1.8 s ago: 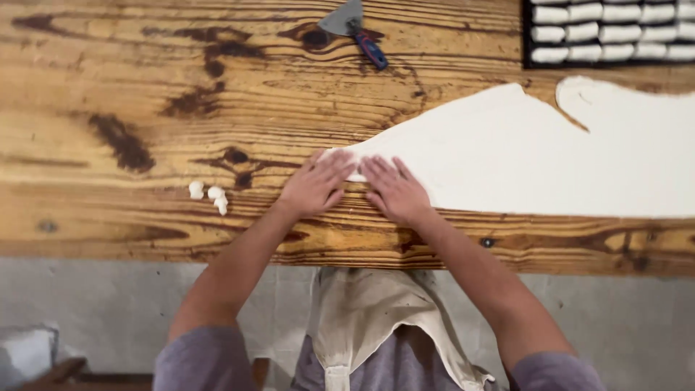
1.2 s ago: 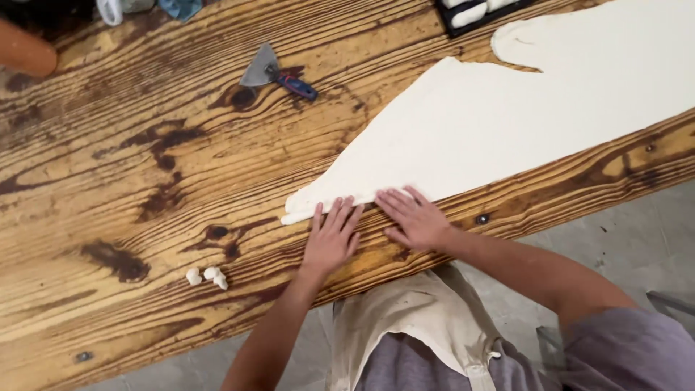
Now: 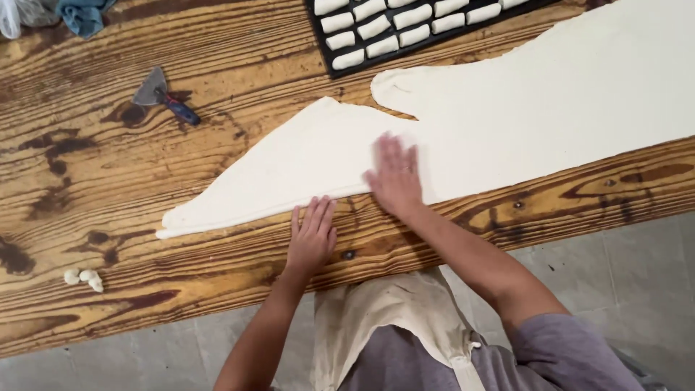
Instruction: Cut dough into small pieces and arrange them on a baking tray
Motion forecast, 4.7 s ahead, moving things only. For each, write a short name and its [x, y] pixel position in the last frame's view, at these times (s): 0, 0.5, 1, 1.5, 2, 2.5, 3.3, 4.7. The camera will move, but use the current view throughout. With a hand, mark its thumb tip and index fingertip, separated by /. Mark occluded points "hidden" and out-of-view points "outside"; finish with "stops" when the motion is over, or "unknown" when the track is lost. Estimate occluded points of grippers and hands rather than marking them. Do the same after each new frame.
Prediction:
large sheet of white dough: [467, 136] [475, 124] [497, 116] [514, 105] [511, 104] [532, 96] [572, 86] [594, 93]
left hand: [333, 228]/[335, 202] [376, 225]/[388, 200] [412, 212]/[423, 188] [482, 196]/[488, 170] [520, 184]/[533, 154] [554, 172]/[560, 138] [656, 155]/[657, 121] outside/[687, 120]
right hand: [364, 175]/[377, 141] [403, 190]/[404, 162] [441, 178]/[443, 147] [506, 150]/[516, 117] [531, 186]/[527, 153] [590, 130]/[590, 92] outside/[686, 73] outside

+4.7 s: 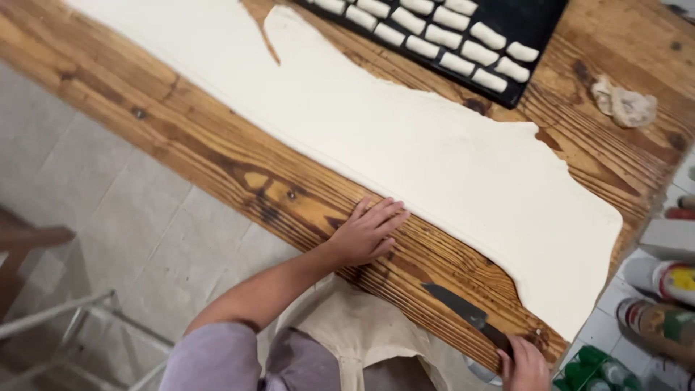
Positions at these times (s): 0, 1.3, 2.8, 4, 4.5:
large sheet of white dough: [364, 130] [381, 127] [250, 72] [383, 126] [383, 126]
kitchen knife with dark handle: [476, 318] [397, 234] [283, 112] outside [176, 44]
left hand: [395, 240]/[409, 213] [494, 282]/[513, 260] outside outside [104, 13]/[101, 14]
right hand: [499, 349]/[509, 333] [529, 308]/[548, 286] [276, 123]/[294, 110] outside [197, 57]/[188, 47]

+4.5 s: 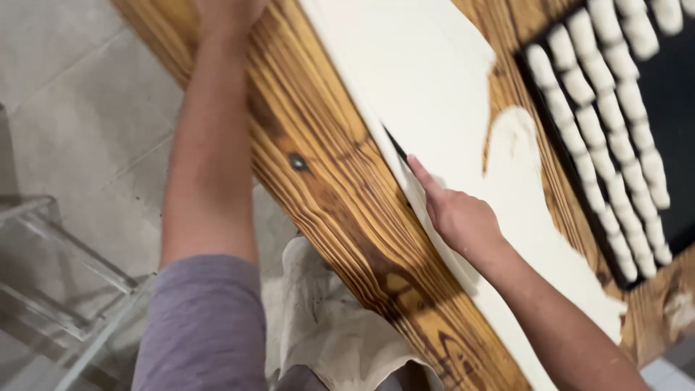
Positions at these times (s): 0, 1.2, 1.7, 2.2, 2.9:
kitchen knife with dark handle: [402, 153] outside outside outside outside
left hand: [288, 7]/outside outside outside outside outside
right hand: [432, 201]/[412, 160] outside outside outside outside

